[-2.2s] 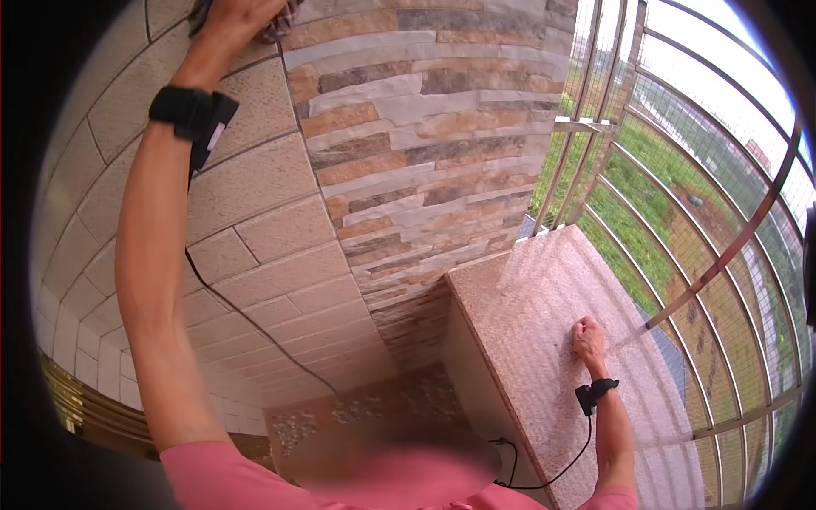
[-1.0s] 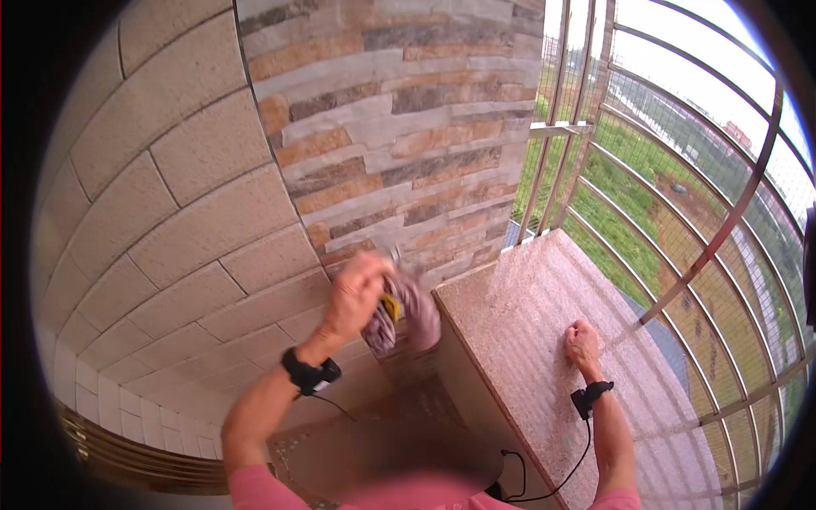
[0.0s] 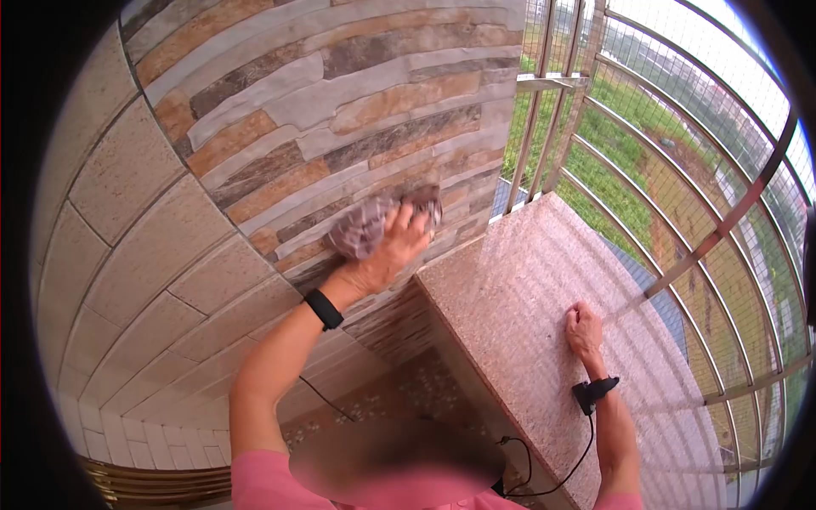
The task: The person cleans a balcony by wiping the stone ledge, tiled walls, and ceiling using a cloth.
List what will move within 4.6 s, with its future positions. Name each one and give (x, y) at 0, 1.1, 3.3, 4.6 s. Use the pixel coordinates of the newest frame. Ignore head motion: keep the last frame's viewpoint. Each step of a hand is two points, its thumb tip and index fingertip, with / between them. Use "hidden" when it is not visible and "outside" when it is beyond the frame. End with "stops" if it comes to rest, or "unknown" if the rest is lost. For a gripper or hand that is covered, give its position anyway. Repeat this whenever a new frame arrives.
mauve striped cloth: (380, 219) outside outside (435, 238)

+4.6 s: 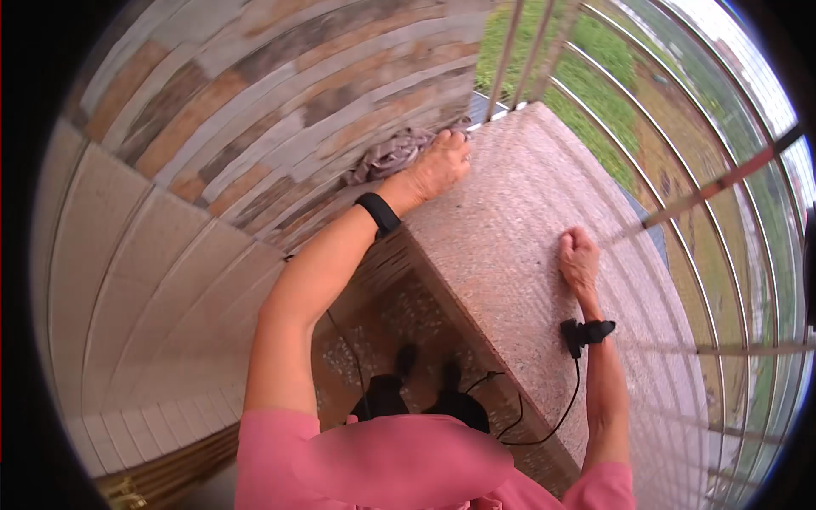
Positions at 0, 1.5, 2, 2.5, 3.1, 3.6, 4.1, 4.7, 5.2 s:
mauve striped cloth: (402, 150) (204, 221) (329, 343) (351, 364) (283, 368) (284, 372) (269, 359) hidden (160, 259)
left hand: (453, 167)/(446, 166) (222, 235)/(219, 220) (311, 335)/(311, 329) (333, 357)/(332, 351) (255, 371)/(255, 357) (269, 367)/(285, 349) (240, 368)/(245, 346) unknown
right hand: (566, 233)/(564, 233) (566, 231)/(566, 231) (567, 231)/(566, 232) (485, 287)/(482, 266) (288, 374)/(284, 355) (294, 378)/(289, 346) (379, 364)/(377, 352) (364, 359)/(363, 346) (376, 372)/(372, 363)

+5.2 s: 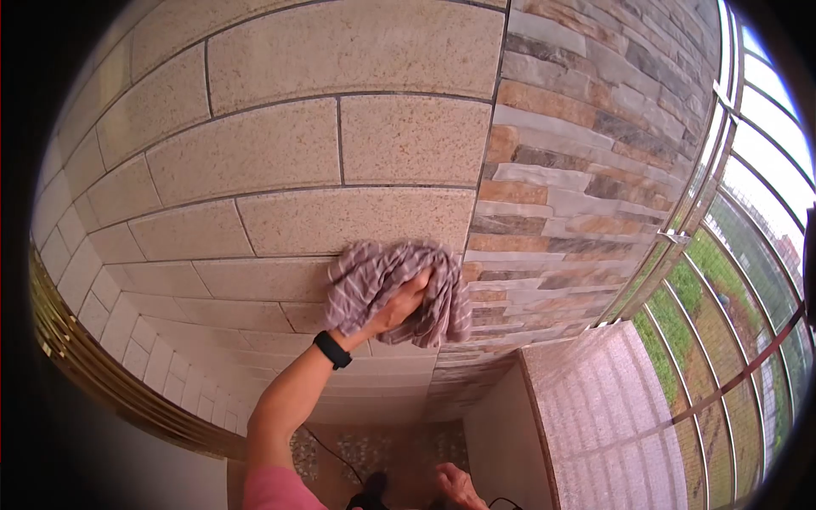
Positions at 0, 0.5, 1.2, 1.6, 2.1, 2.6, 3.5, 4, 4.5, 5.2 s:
mauve striped cloth: (398, 288) (324, 82) (213, 134) (341, 274) (324, 338) (163, 215) (302, 365) (171, 295) (298, 329) (424, 438)
left hand: (420, 285)/(431, 259) (328, 71)/(341, 28) (227, 46)/(224, 11) (342, 280)/(338, 247) (325, 317)/(316, 303) (203, 106)/(192, 83) (273, 345)/(268, 333) (175, 269)/(164, 267) (339, 312)/(305, 288) (409, 457)/(416, 439)
right hand: (439, 471)/(438, 464) (427, 465)/(427, 460) (423, 474)/(423, 471) (439, 491)/(439, 487) (431, 491)/(428, 487) (413, 490)/(413, 487) (435, 496)/(436, 496) (425, 493)/(427, 493) (437, 492)/(440, 492) (462, 414)/(430, 418)

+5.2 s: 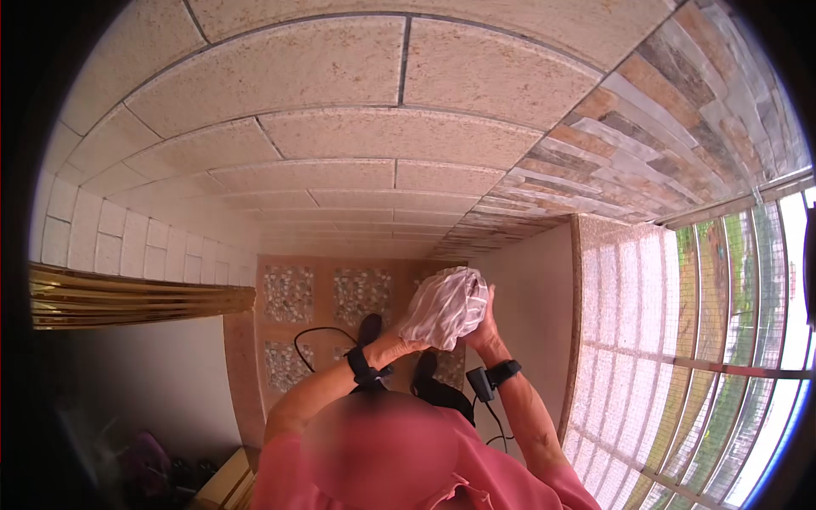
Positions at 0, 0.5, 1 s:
mauve striped cloth: (446, 306) (414, 228) (260, 222)
left hand: (430, 340)/(439, 311) (376, 244)/(378, 222) (224, 231)/(233, 217)
right hand: (492, 278)/(452, 274) (470, 216)/(458, 208) (267, 210)/(263, 206)

